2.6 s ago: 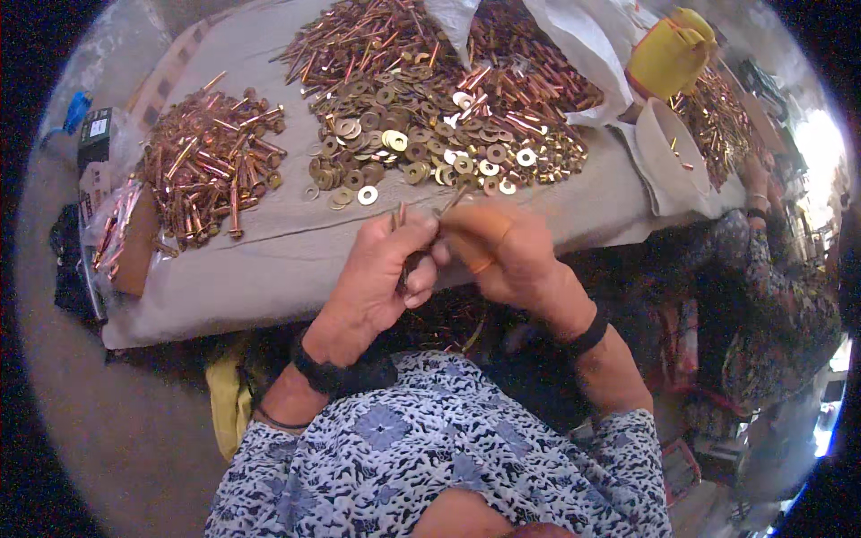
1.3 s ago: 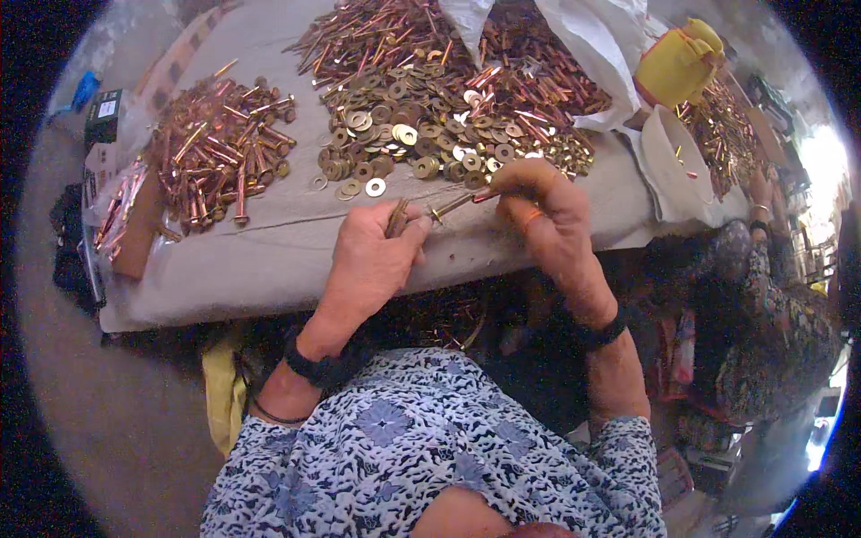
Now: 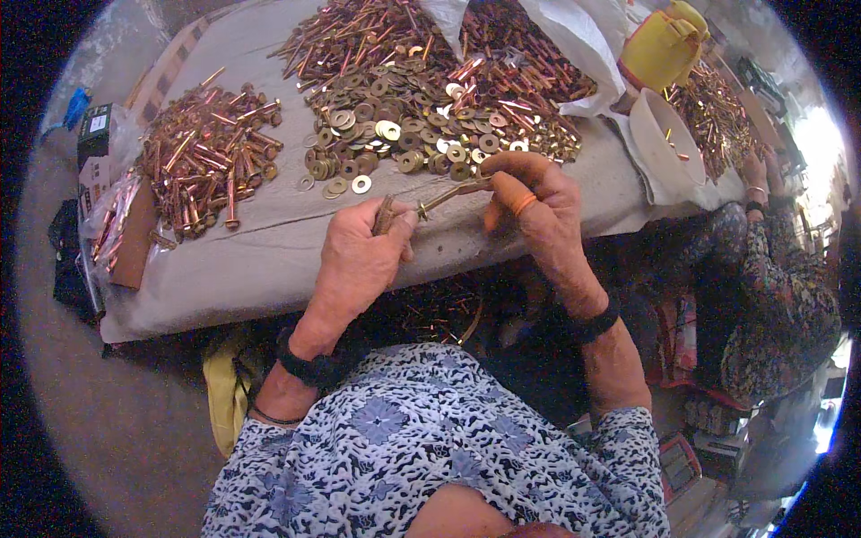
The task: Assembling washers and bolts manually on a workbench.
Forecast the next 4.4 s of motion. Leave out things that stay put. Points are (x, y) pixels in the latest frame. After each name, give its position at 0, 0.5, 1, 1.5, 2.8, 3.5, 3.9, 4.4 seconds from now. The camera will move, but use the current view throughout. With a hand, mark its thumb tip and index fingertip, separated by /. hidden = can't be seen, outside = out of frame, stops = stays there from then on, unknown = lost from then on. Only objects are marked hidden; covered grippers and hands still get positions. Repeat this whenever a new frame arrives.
brass bolt: (439, 200) (427, 193) (448, 210) (449, 211) (447, 218) (448, 224) stops
brass bolt: (383, 217) (371, 211) (391, 223) (392, 223) (398, 222) stops
copper anchor sleeve: (475, 187) (473, 200) (491, 180) (474, 196) (449, 217) (450, 223) stops
left hand: (412, 217)/(413, 227) (404, 210)/(405, 221) (425, 222)/(424, 237) (424, 222)/(426, 234) (427, 226)/(429, 234) (434, 232)/(432, 243) (432, 233)/(426, 241) (431, 236)/(425, 254)
right hand: (496, 179)/(488, 166) (488, 209)/(490, 197) (497, 183)/(489, 157) (487, 193)/(485, 178) (522, 172)/(538, 170) (488, 222)/(473, 205) (482, 217)/(476, 205) (482, 228)/(476, 213)

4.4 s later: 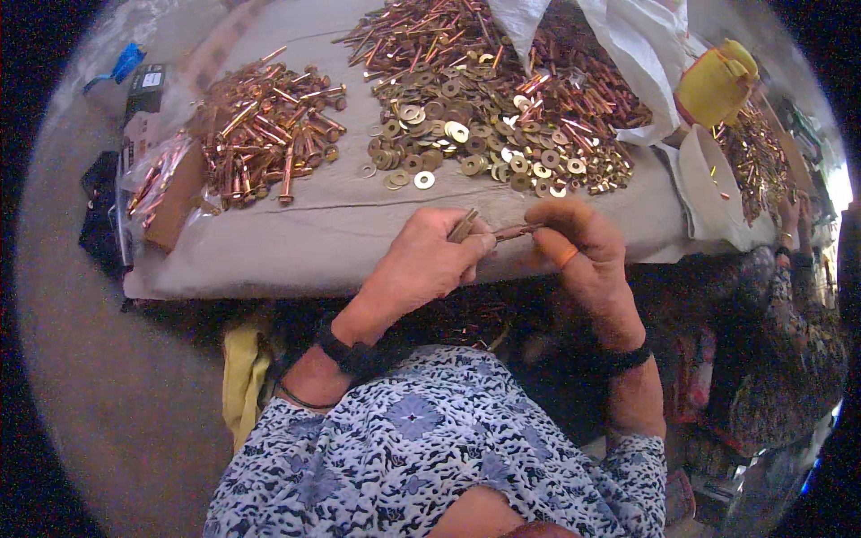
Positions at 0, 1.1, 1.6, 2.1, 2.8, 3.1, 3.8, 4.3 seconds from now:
brass bolt: (463, 226) (462, 227) (465, 228) (466, 236) (394, 202) (363, 188) (433, 188) (440, 186)
brass washer: hidden hidden hidden hidden hidden hidden (451, 190) (444, 209)
left hand: (489, 240)/(480, 257) (490, 236)/(486, 246) (494, 239)/(490, 248) (497, 247)/(493, 252) (277, 122)/(286, 122) (370, 169)/(378, 179) (442, 198)/(443, 202) (446, 210)/(443, 208)
right hand: (540, 238)/(536, 223) (551, 216)/(554, 220) (546, 220)/(547, 218) (540, 231)/(544, 225) (422, 195)/(438, 186) (419, 192)/(438, 188) (461, 192)/(461, 190) (461, 224)/(453, 205)

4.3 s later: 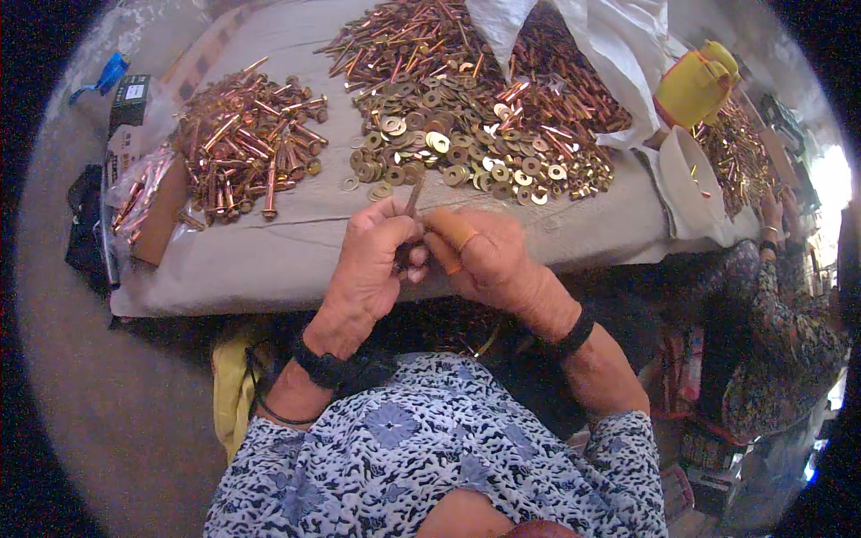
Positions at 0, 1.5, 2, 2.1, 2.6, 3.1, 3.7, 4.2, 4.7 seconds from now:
brass bolt: (414, 199) (462, 226) (464, 229) (463, 231) (469, 241) (451, 263) (478, 243) stops
brass bolt: hidden (434, 210) (433, 215) (432, 216) (440, 214) (435, 203) (451, 234) stops
copper anchor sleeve: hidden (490, 198) (499, 209) (497, 214) (485, 234) (457, 262) (482, 240) stops
brass washer: (418, 222) (452, 232) (453, 236) (453, 236) (456, 244) (442, 263) hidden hidden hidden
small brass cone nut: hidden hidden hidden hidden hidden hidden hidden (530, 198) (495, 235)
left hand: (421, 223)/(417, 221) (441, 235)/(443, 223) (441, 240)/(442, 229) (442, 241)/(442, 231) (440, 228)/(447, 230) (446, 214)/(462, 228) (460, 249)/(462, 259) stops
right hand: (436, 235)/(427, 217) (497, 199)/(497, 171) (504, 213)/(504, 192) (506, 216)/(505, 194) (494, 240)/(495, 220) (471, 268)/(467, 249) (527, 203)/(524, 195) (536, 211)/(534, 197) (507, 245)/(501, 230)

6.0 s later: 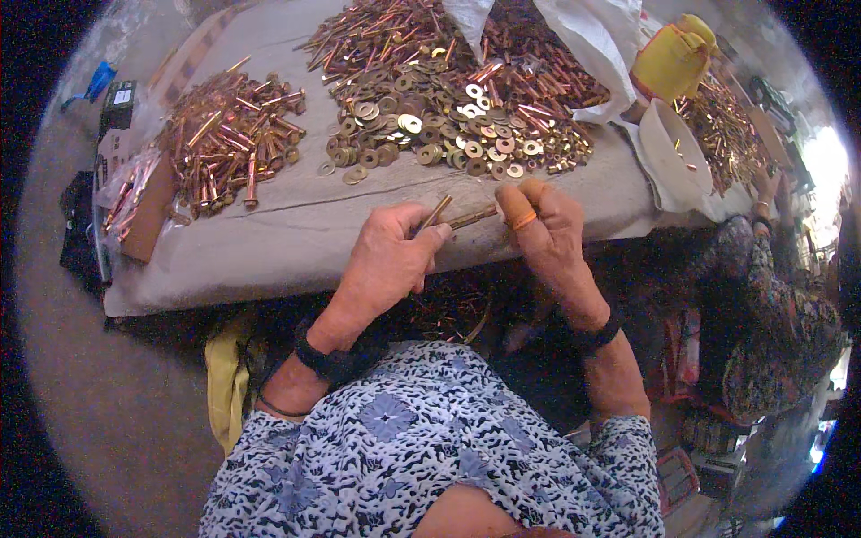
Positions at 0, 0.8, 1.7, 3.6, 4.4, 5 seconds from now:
brass bolt: (470, 219) (437, 182) (461, 201) hidden hidden hidden
brass bolt: (436, 213) hidden (429, 198) hidden (460, 200) (463, 206)
copper anchor sleeve: (468, 219) (437, 182) (462, 199) hidden hidden hidden
small brass cone nut: (491, 211) hidden (478, 188) hidden hidden hidden
left hand: (446, 229)/(443, 244) (432, 198)/(434, 215) (445, 213)/(442, 236) (332, 160)/(348, 176) (439, 212)/(448, 229) (444, 220)/(444, 243)
right hand: (499, 205)/(502, 201) (535, 184)/(512, 153) (494, 187)/(496, 185) (547, 124)/(550, 122) (518, 172)/(521, 162) (486, 203)/(486, 187)

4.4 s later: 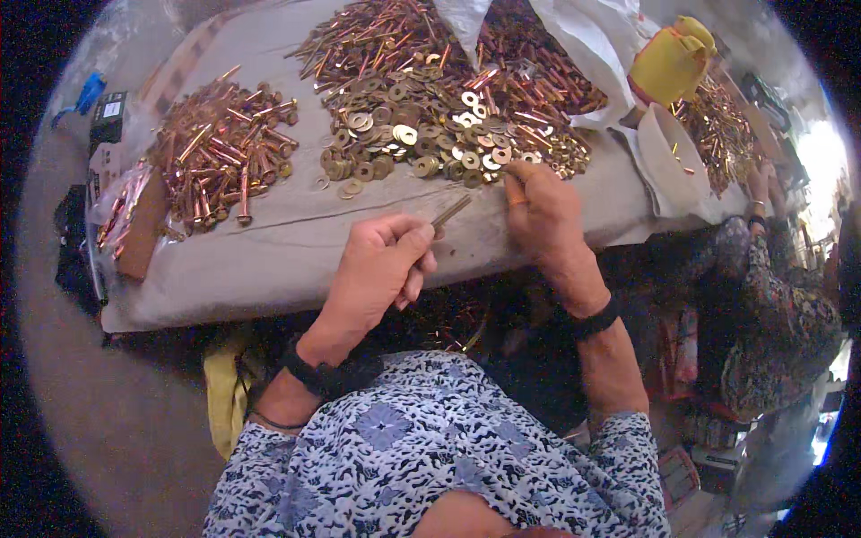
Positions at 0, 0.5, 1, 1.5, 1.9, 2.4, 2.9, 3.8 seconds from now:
brass bolt: (449, 213) (452, 218) (444, 206) (446, 209) (449, 209) (443, 224) (463, 243) (461, 234)
copper anchor sleeve: hidden hidden hidden (500, 174) (484, 187) (468, 212) (467, 242) (460, 235)
brass washer: hidden (468, 201) (430, 222) (432, 225) (433, 225) (425, 233) hidden hidden
left hand: (428, 226)/(438, 242) (433, 234)/(434, 256) (429, 230)/(430, 246) (427, 230)/(434, 247) (431, 231)/(435, 250) (420, 235)/(422, 241) (446, 248)/(449, 256) (443, 242)/(444, 266)
right hand: (508, 180)/(510, 170) (475, 215)/(475, 198) (535, 144)/(537, 125) (511, 178)/(509, 160) (496, 198)/(493, 177) (495, 208)/(488, 190) (487, 225)/(482, 210) (524, 192)/(523, 181)

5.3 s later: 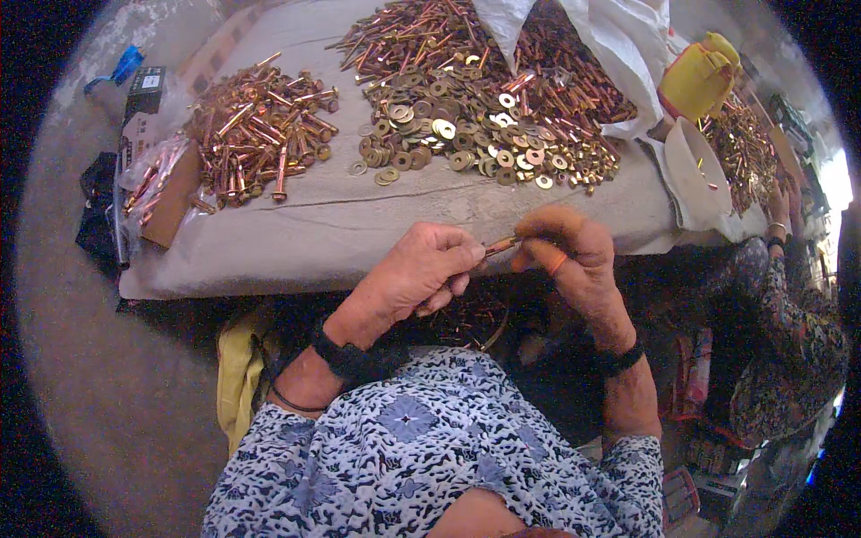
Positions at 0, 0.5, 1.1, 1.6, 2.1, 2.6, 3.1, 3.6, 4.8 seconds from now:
brass bolt: (498, 247) (498, 235) (508, 225) (476, 193) (487, 210) (489, 217) hidden hidden hidden
copper anchor sleeve: (498, 247) (497, 235) (507, 226) (475, 194) (485, 211) (488, 218) hidden hidden hidden
small brass cone nut: (515, 241) (518, 229) (526, 218) (489, 181) (503, 201) (505, 209) hidden hidden hidden
left hand: (485, 249)/(472, 274) (479, 243)/(472, 251) (485, 233)/(481, 247) (460, 204)/(463, 221) (469, 223)/(471, 230) (469, 225)/(475, 234) (399, 160)/(404, 170) (373, 104)/(361, 109) (395, 126)/(396, 117)
right hand: (530, 243)/(524, 230) (528, 228)/(527, 233) (559, 204)/(551, 162) (546, 217)/(535, 194) (530, 216)/(526, 210) (540, 205)/(540, 204) (525, 210)/(535, 228) (500, 228)/(518, 238) (495, 239)/(514, 241)

